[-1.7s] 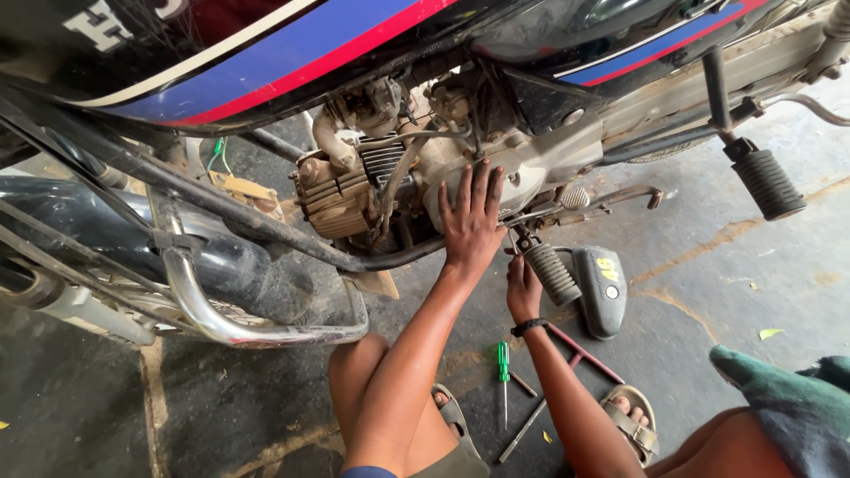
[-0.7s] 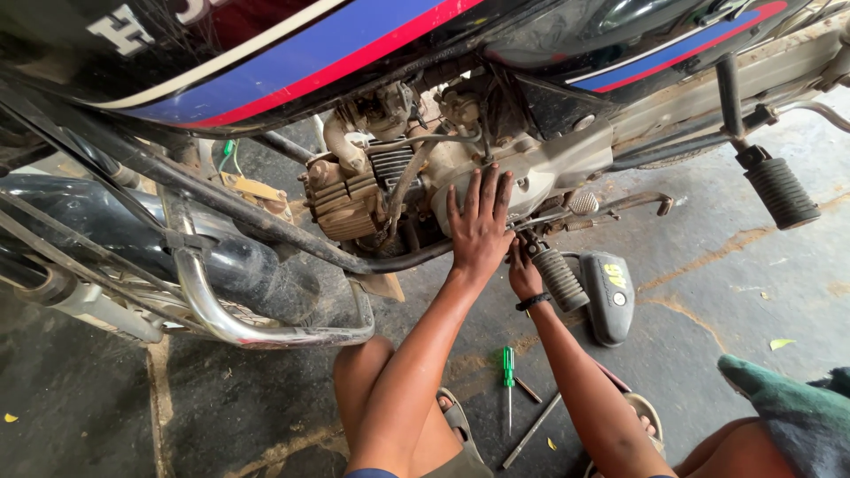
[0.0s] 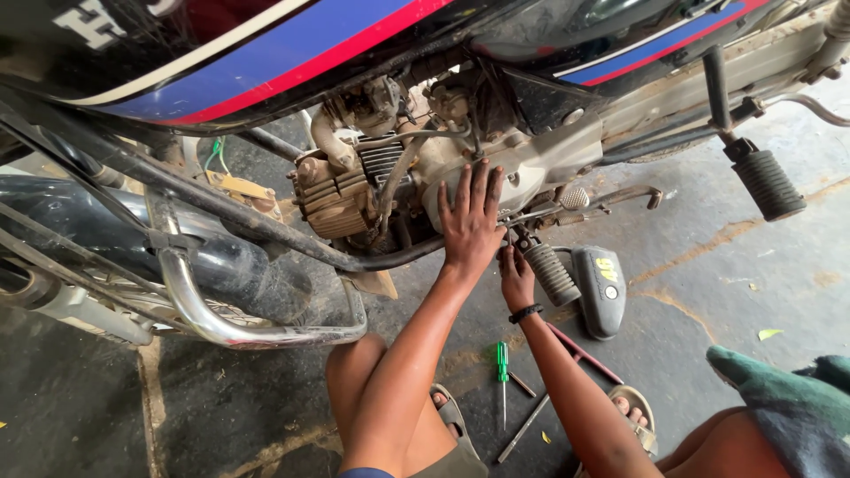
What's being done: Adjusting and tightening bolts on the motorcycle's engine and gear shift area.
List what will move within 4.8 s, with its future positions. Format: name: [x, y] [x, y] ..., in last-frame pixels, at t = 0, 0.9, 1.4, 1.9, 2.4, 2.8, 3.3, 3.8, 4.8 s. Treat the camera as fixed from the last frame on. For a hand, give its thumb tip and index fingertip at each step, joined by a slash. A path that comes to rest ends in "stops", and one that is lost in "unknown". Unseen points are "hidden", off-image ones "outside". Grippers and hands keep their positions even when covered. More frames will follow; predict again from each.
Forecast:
right hand: [511, 246]/[502, 248] [508, 239]/[504, 225] [511, 252]/[500, 257] [505, 244]/[507, 236] [505, 244]/[509, 233] [513, 249]/[503, 262] [510, 246]/[503, 241] [508, 239]/[500, 237] [515, 248]/[507, 248]

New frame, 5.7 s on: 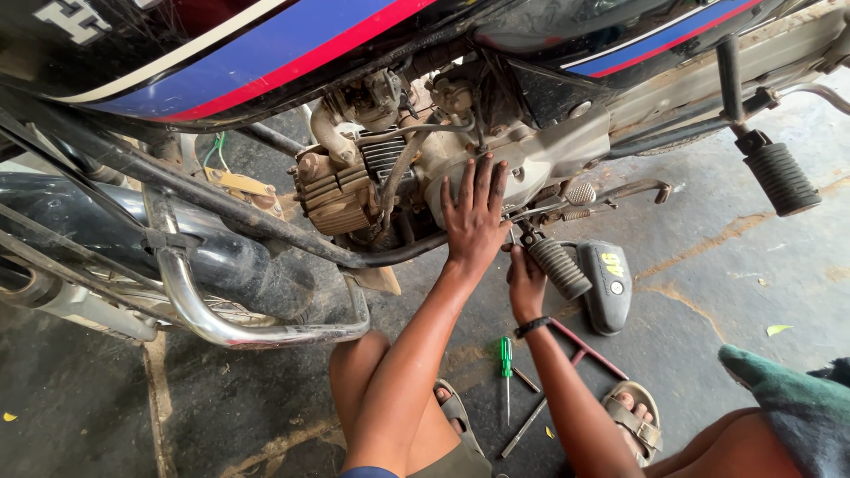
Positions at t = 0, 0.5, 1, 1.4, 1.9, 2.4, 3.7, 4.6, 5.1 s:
left hand: [513, 228]/[503, 164] [513, 227]/[504, 164] [513, 227]/[504, 164] [514, 228]/[502, 164] [516, 230]/[505, 164] [515, 233]/[505, 166] [441, 193]/[428, 180] [509, 259]/[502, 267] [505, 235]/[497, 221]
right hand: [514, 248]/[503, 252] [518, 245]/[507, 249] [510, 230]/[503, 227] [516, 246]/[506, 251] [519, 256]/[509, 257] [515, 245]/[506, 252] [521, 247]/[510, 259] [514, 242]/[511, 237] [512, 240]/[512, 230]

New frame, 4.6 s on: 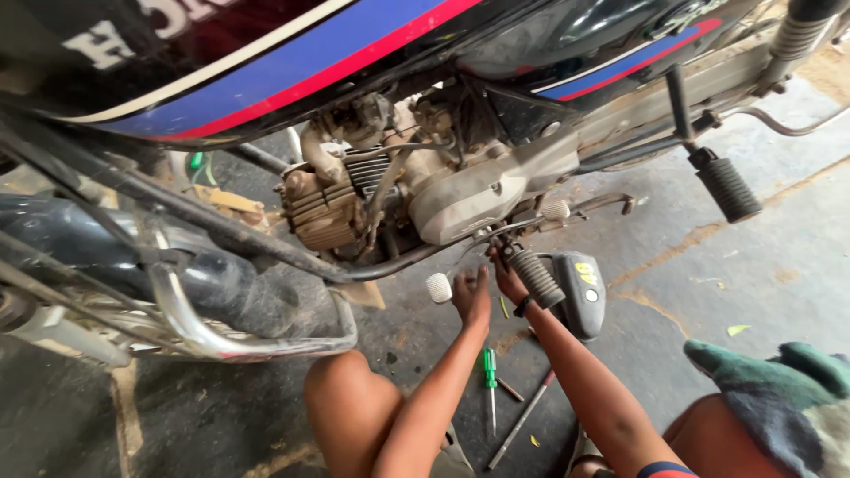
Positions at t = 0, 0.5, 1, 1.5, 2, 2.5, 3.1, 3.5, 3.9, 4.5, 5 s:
left hand: [485, 267]/[478, 276] [480, 244]/[472, 231] stops
right hand: [489, 251]/[486, 246] [487, 249]/[487, 239] [496, 263]/[488, 265] [492, 255]/[485, 256] [488, 244]/[487, 235] [494, 262]/[487, 266] [491, 250]/[490, 245] [492, 249]/[484, 242] [491, 251]/[488, 241] [492, 260]/[492, 241] [494, 249]/[487, 253]

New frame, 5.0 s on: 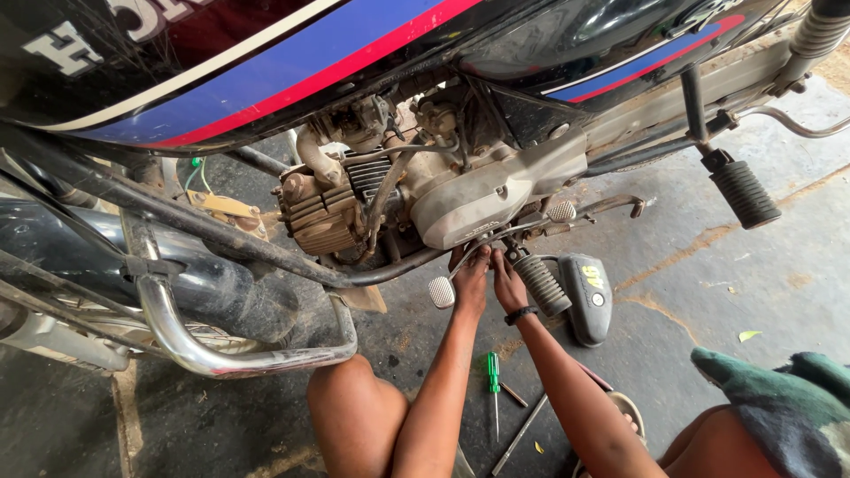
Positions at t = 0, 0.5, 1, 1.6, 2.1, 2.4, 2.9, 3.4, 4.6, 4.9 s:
right hand: [498, 250]/[490, 255] [503, 264]/[495, 278] [498, 257]/[495, 253] [497, 260]/[491, 261] [501, 268]/[494, 274] [501, 263]/[494, 269] [498, 263]/[489, 266] [496, 256]/[486, 261] [492, 259]/[486, 264] [500, 266]/[496, 279]

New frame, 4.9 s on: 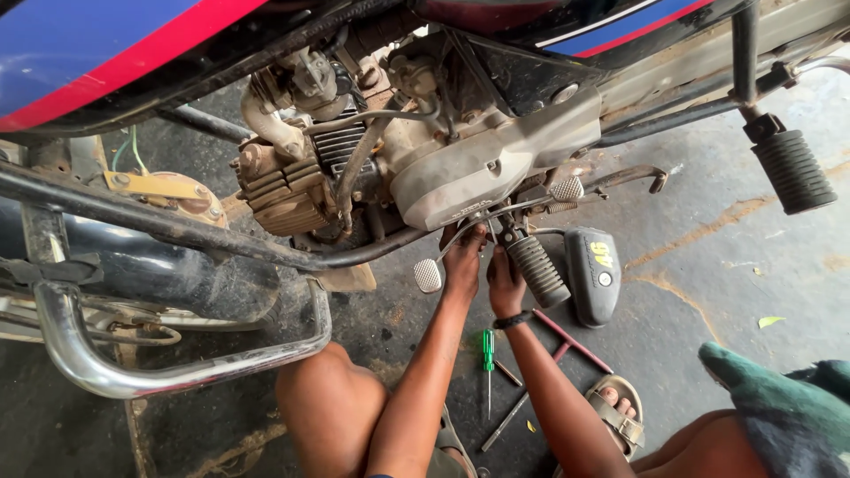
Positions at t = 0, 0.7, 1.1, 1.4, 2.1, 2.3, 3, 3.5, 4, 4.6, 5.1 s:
right hand: [501, 251]/[496, 265] [491, 225]/[488, 216] [497, 258]/[493, 262] [496, 249]/[491, 249] [495, 249]/[498, 232] [492, 239]/[491, 225] [497, 260]/[493, 260] [494, 250]/[494, 236] [491, 246]/[493, 230] stops

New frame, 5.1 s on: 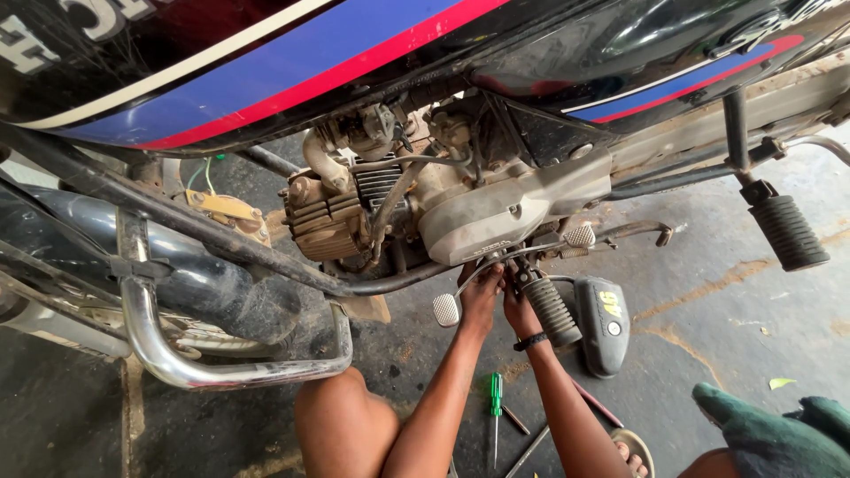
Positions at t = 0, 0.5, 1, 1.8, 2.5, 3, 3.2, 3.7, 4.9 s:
right hand: [507, 279]/[507, 263] [502, 272]/[502, 257] [504, 278]/[502, 276] [519, 288]/[506, 297] [509, 272]/[501, 272] [508, 282]/[504, 284] [514, 288]/[504, 293] [512, 277]/[502, 282] [507, 275]/[500, 277]

